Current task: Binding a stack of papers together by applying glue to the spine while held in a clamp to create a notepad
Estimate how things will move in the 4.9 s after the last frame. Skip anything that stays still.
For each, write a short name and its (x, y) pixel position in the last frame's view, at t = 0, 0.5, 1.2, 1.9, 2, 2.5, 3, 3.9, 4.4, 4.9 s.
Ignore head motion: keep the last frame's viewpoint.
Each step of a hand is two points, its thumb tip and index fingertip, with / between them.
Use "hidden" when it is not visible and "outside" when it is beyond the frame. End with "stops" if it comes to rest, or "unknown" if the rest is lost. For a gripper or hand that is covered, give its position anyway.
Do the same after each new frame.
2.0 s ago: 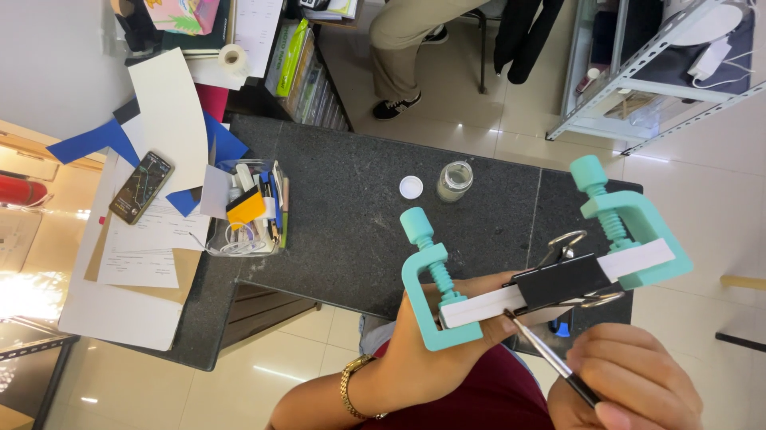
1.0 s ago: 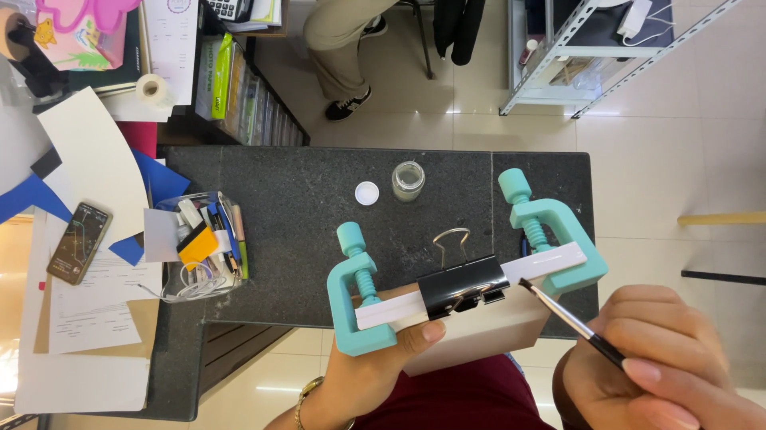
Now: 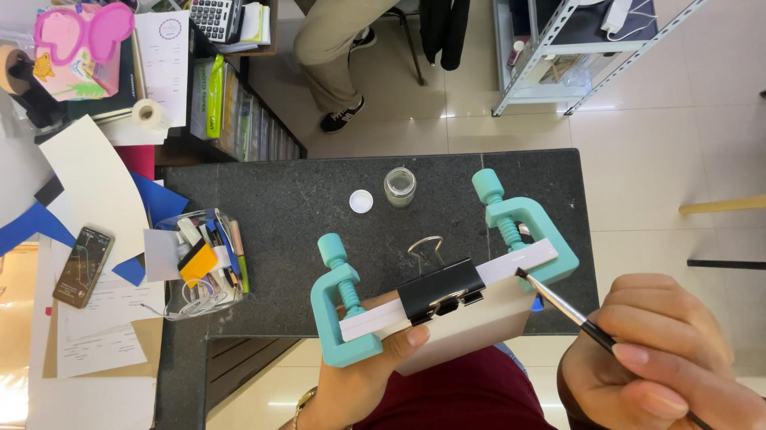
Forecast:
white paper stack with teal clamps and black binder clip: (450, 313) (448, 314) (455, 324) (466, 327) (472, 331) (473, 331) (473, 332) (466, 325) stops
thin black glue brush: (606, 339) (655, 325) (666, 373) (623, 390) (614, 394) (672, 382) (672, 402) (687, 394) (626, 391) (641, 399)
left hand: (422, 329)/(365, 281) (418, 331)/(363, 284) (430, 350)/(440, 309) (425, 370)/(453, 355) (421, 375)/(454, 360) (424, 380)/(459, 361) (426, 379)/(462, 359) (421, 368)/(450, 351) (421, 365)/(448, 349) (428, 362)/(447, 348)
right hand: (664, 398)/(621, 347) (736, 391)/(685, 350) outside/(702, 393) (706, 396)/(649, 399) (669, 399)/(652, 404) outside/(705, 392) (728, 421)/(711, 407) outside/(721, 399) (652, 398)/(661, 408) (644, 411)/(678, 397)

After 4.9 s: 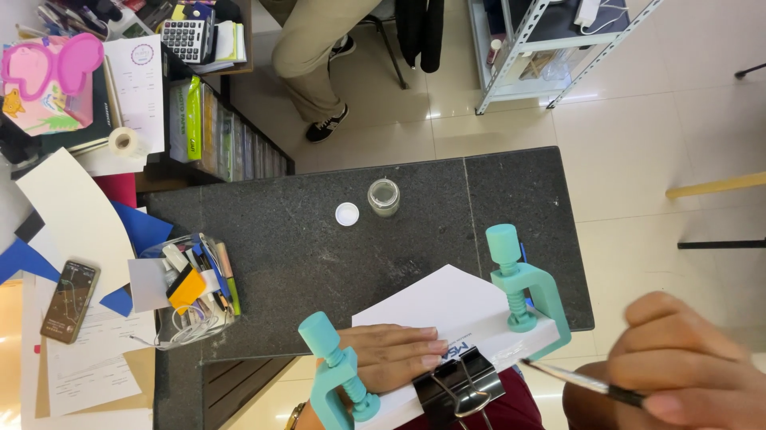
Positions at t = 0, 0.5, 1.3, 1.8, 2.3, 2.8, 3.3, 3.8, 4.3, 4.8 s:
white paper stack with teal clamps and black binder clip: (449, 333) (447, 329) (442, 328) (437, 325) (297, 335) (250, 387) (250, 397) (237, 417) (240, 391) (244, 379)
thin black glue brush: (622, 394) (639, 351) (640, 345) (632, 341) (519, 293) (368, 246) (372, 241) (373, 241) (374, 236) (373, 233)
left hand: (416, 371)/(434, 356) (419, 364)/(434, 347) (408, 358)/(426, 344) (409, 355)/(422, 342) (284, 364)/(272, 363) (258, 412)/outside (251, 418)/(236, 396) outside/(220, 414) (238, 416)/(217, 386) (244, 405)/(224, 376)
right hand: (626, 406)/(656, 391) (712, 371)/(669, 361) (705, 365)/(669, 355) (705, 364)/(664, 352) (492, 290)/(483, 283) (374, 241)/(355, 235) (377, 238)/(354, 232) (365, 238)/(360, 229) (367, 234)/(364, 225) (364, 235)/(368, 224)

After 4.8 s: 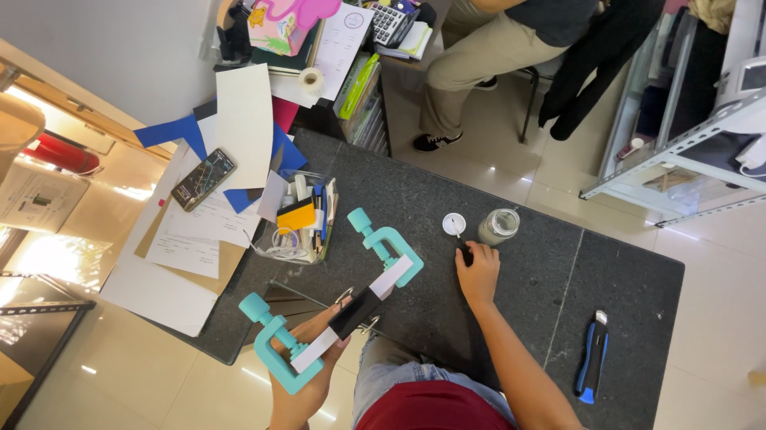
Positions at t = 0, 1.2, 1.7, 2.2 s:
white paper stack with teal clamps and black binder clip: (354, 313) (482, 261) (541, 273) (605, 265)
left hand: (345, 333)/(341, 301) (491, 306)/(474, 258) (637, 406)/(601, 272) (499, 290)/(461, 208)
right hand: (458, 251)/(466, 243) (456, 344)/(487, 280) (597, 307)/(591, 250) (717, 304)/(671, 242)

